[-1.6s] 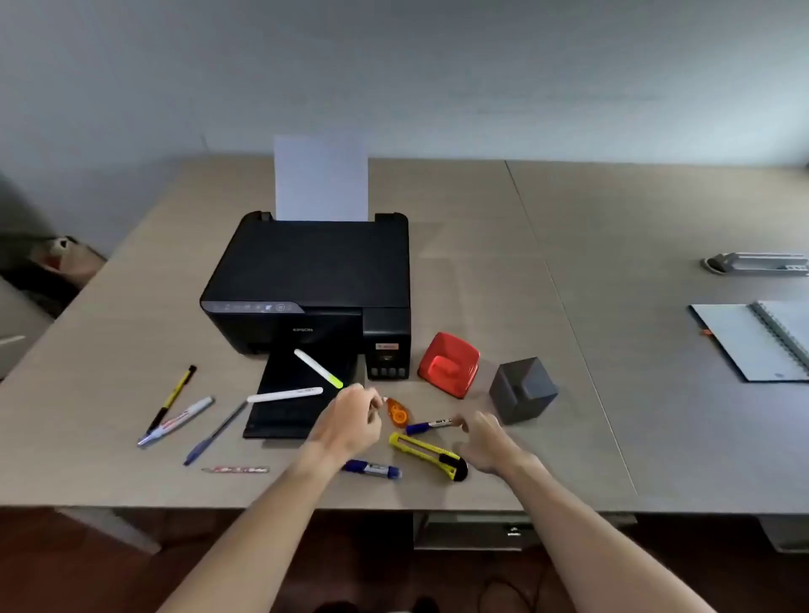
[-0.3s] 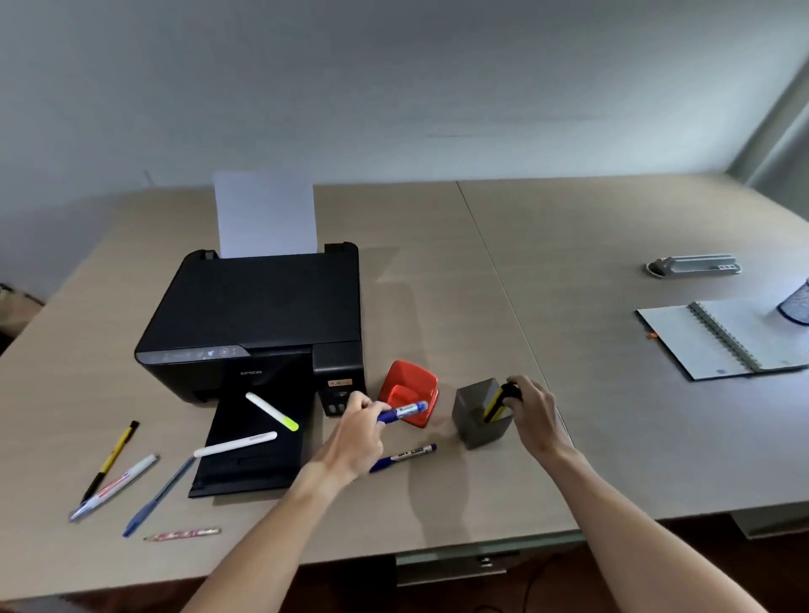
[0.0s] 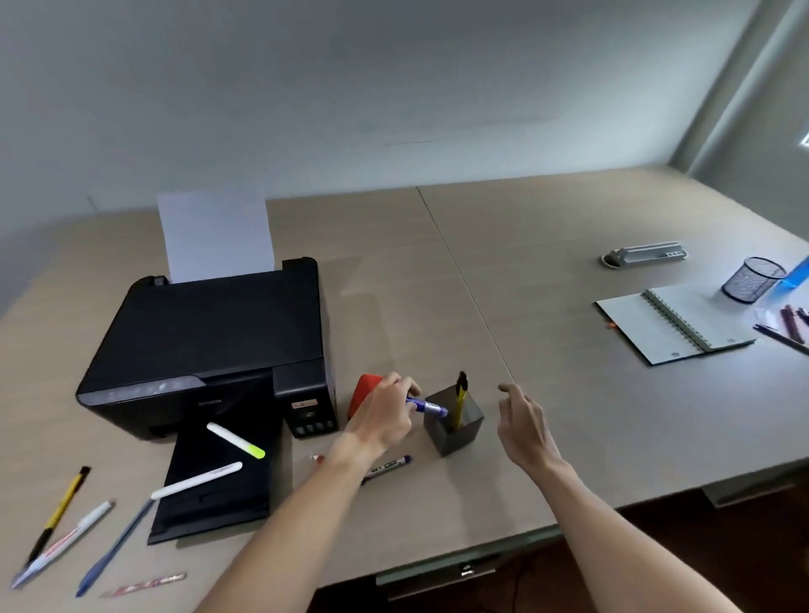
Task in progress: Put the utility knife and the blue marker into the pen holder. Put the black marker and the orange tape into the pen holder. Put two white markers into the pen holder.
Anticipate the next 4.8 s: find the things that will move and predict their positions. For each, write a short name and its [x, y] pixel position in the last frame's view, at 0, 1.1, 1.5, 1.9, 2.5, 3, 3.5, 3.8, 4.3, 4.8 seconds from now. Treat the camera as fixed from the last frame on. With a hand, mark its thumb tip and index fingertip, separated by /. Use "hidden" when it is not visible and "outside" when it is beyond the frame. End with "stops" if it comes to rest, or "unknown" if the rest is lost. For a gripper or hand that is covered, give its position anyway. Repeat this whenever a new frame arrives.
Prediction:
thick blue marker: [425, 407] [473, 414] stops
black marker with blue cap: [386, 468] [386, 468] [386, 477] [449, 410] [458, 422] [458, 422] [458, 422] [458, 422] [458, 422] hidden
orange correction tape: [328, 469] [328, 469] [339, 475] [351, 453] [429, 398] [449, 418] stops
white marker with neon yellow cap: [235, 440] [235, 440] [235, 440] [235, 440] [235, 440] [235, 440] [235, 440] [233, 438] [309, 444] [477, 404]
plain white marker: [197, 480] [197, 480] [197, 480] [197, 480] [197, 480] [197, 480] [197, 480] [207, 478] [230, 467] [328, 438]
left hand: [411, 396]/[417, 391] [302, 487]/[316, 457] [313, 488]/[324, 451] [334, 460]/[336, 447] [429, 403]/[426, 384] [408, 424]/[408, 412] [149, 497]/[155, 481] [143, 498]/[154, 493] [181, 478]/[182, 478] [301, 435]/[304, 428]
right hand: [506, 404]/[498, 390] [407, 467]/[393, 446] [423, 471]/[408, 459] [498, 427]/[471, 400] [502, 432]/[485, 406] [462, 477]/[463, 488] [267, 450]/[266, 439] [251, 450]/[251, 441] [333, 451]/[322, 442] [508, 426]/[495, 400]

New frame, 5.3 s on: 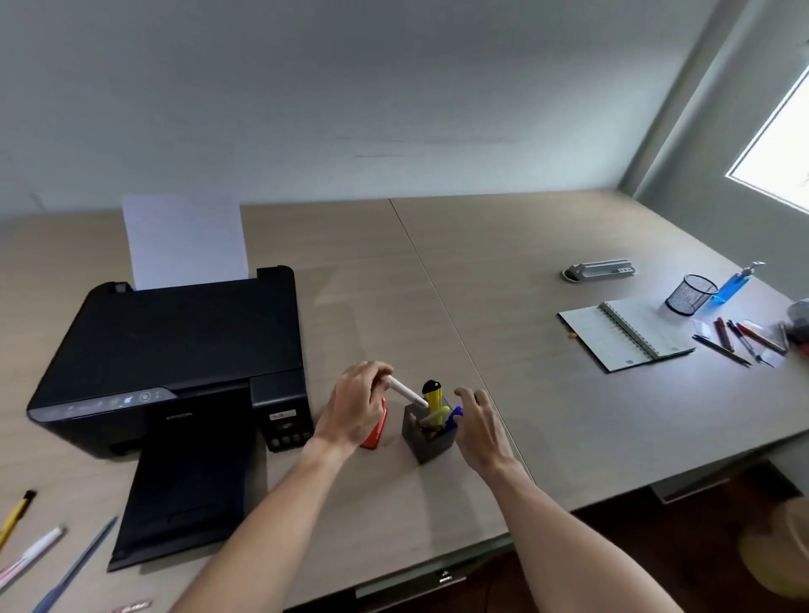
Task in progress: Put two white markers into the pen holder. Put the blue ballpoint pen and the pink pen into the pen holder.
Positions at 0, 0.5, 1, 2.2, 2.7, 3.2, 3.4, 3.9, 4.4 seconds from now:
plain white marker: [403, 389] [419, 399] [420, 406] stops
blue ballpoint pen: [76, 566] [76, 566] [76, 566] [55, 557] [285, 438] [409, 396] [414, 387] [428, 406] [428, 406]
pink pen: [131, 607] [131, 607] [131, 607] [229, 544] [440, 414] [441, 408] [446, 414] hidden hidden
left hand: [384, 378]/[389, 373] [420, 403]/[424, 386] [185, 499]/[198, 495] [2, 559]/[18, 549] [259, 428]/[271, 427] [398, 377]/[406, 377] [413, 383]/[418, 384] [409, 400]/[415, 394] [136, 503]/[148, 515]
right hand: [465, 418]/[455, 393] [485, 485]/[467, 468] [306, 491]/[295, 481] [251, 546]/[239, 546] [470, 426]/[458, 417] [463, 415]/[454, 415] [462, 422]/[449, 406] [468, 441]/[461, 443] [208, 493]/[200, 500]

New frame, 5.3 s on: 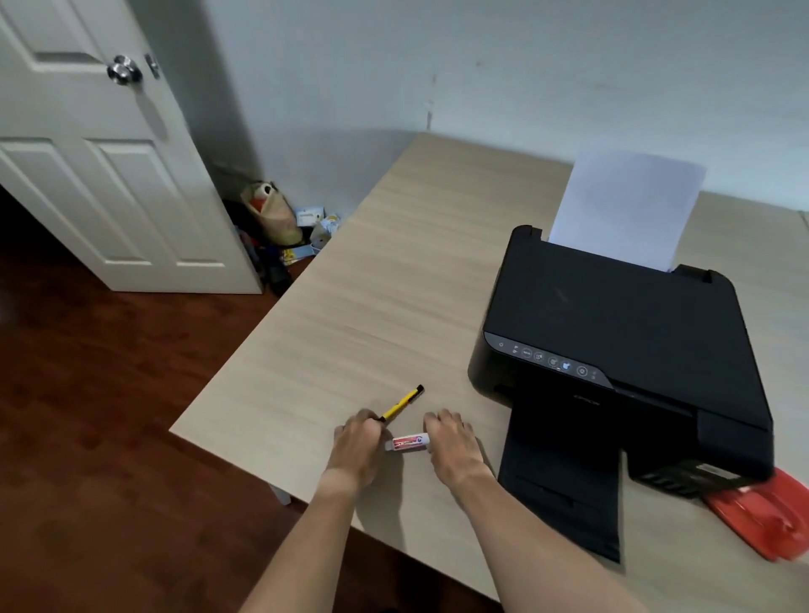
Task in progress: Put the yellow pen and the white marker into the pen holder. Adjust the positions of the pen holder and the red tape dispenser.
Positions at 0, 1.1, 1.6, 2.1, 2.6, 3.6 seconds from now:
yellow and black pen: [397, 407] outside outside outside hidden hidden
white marker with red label: [408, 442] outside outside outside stops
red tape dispenser: [765, 514] [765, 514] [765, 514] [765, 514] [801, 525] [753, 495]
left hand: [381, 439]/[388, 439] outside outside outside outside [772, 510]/outside
right hand: [440, 440]/[429, 422] outside outside outside outside outside

